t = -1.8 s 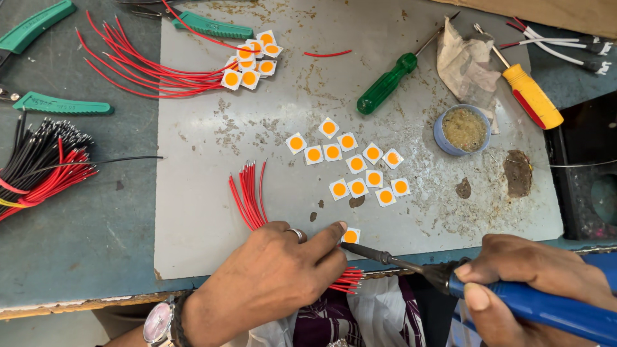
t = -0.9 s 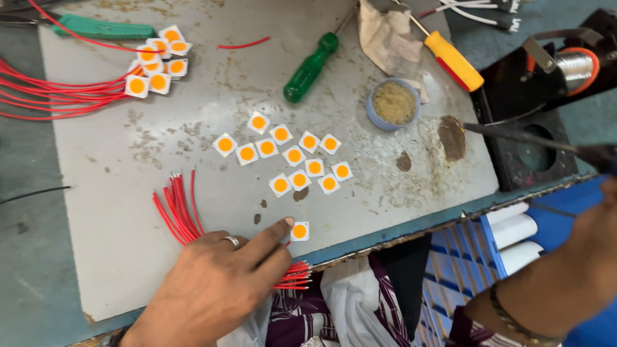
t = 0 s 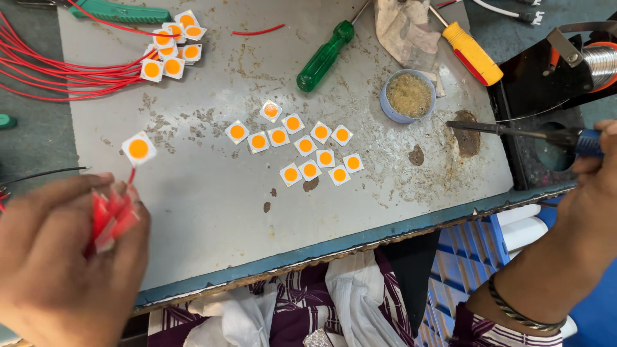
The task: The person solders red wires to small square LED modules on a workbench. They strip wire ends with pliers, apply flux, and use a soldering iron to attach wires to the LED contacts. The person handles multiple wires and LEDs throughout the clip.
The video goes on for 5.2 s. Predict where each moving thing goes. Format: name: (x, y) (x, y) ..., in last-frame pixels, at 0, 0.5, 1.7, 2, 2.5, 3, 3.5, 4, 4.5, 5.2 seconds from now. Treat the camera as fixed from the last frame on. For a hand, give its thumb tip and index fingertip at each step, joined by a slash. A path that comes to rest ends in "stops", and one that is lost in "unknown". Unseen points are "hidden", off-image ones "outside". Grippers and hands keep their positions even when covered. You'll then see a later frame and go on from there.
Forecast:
blue soldering iron: (574, 139) (565, 131) (325, 146) (335, 144) (336, 144) (456, 161) (436, 193) (411, 200) (424, 195) (427, 205)
small bunch of red wires: (111, 217) (86, 214) (205, 200) (210, 192) (227, 176) (232, 177) (238, 175) (240, 176) stops
square LED module: (139, 148) (169, 137) (173, 123) (239, 141) (254, 144) stops
left hand: (130, 211)/(118, 206) (154, 186)/(151, 184) (268, 207)/(254, 198) (273, 207)/(268, 194) (278, 204)/(281, 182) (282, 203)/(287, 179) (284, 198)/(289, 181) (284, 202)/(283, 186) (287, 204)/(282, 186) (285, 198)/(280, 187)
right hand: (610, 139)/(592, 141) (601, 127)/(585, 128) (309, 182)/(316, 158) (314, 185)/(329, 157) (312, 190)/(330, 156) (500, 194)/(485, 167) (459, 190)/(473, 173) (426, 183)/(429, 162) (444, 194)/(444, 176) (446, 201)/(444, 188)

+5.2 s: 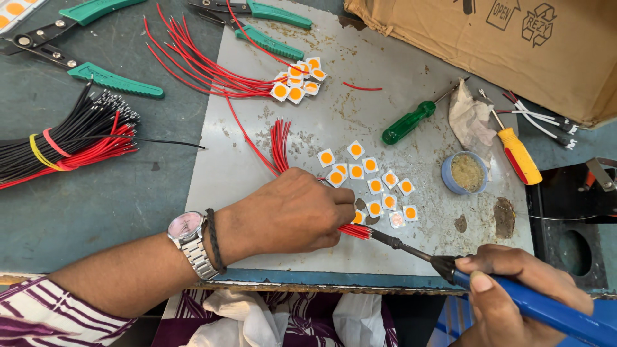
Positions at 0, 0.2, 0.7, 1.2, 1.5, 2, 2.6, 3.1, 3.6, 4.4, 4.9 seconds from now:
blue soldering iron: (463, 275) (462, 271) (387, 156) (374, 208) (425, 232) (403, 232) (417, 234) (398, 223) (396, 232) (499, 265) (613, 298)
small bunch of red wires: (301, 202) (301, 201) (211, 96) (228, 109) (228, 125) (220, 119) (279, 210) (271, 212) (270, 213) (274, 220) (271, 215)
square LED module: (335, 178) (335, 178) (335, 175) (334, 212) stops
square LED module: (374, 208) (374, 208) (360, 216) (347, 223) (374, 236) (371, 231) (362, 243) (355, 236) (355, 244) stops
left hand: (335, 230)/(333, 219) (335, 232)/(333, 219) (266, 110)/(255, 98) (289, 116)/(268, 115) (291, 144)/(275, 127) (286, 117)/(275, 112) (327, 244)/(331, 227) (323, 250)/(321, 237) (318, 256)/(323, 238) (318, 258)/(331, 240) (316, 264)/(325, 242)
right hand: (483, 276)/(480, 265) (491, 277)/(486, 266) (368, 193)/(380, 166) (363, 226)/(368, 203) (397, 259)/(419, 245) (370, 262)/(390, 242) (372, 256)/(406, 243) (356, 249)/(386, 232) (350, 257)/(384, 242) (497, 301)/(517, 269) outside

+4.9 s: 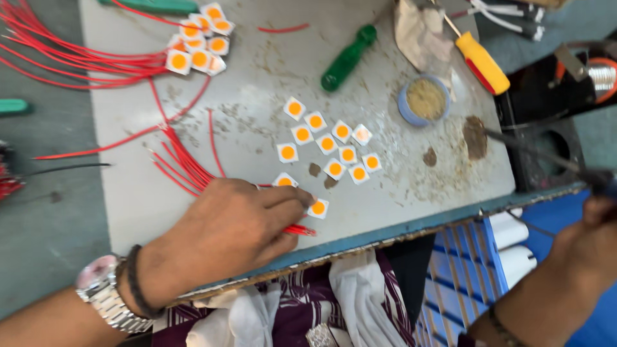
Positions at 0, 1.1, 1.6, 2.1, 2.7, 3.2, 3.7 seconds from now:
blue soldering iron: (596, 179) (598, 144) (597, 146) (596, 148) (595, 155) (491, 221) (442, 224)
small bunch of red wires: (227, 200) (226, 203) (232, 202) (234, 203) (238, 202) (240, 200) (247, 201)
left hand: (290, 237)/(294, 211) (292, 237)/(297, 211) (296, 236)/(298, 209) (297, 237)/(295, 211) (298, 236)/(297, 210) (300, 228)/(300, 205) (303, 231)/(301, 206)
right hand: outside/(608, 203) outside/(613, 140) unknown

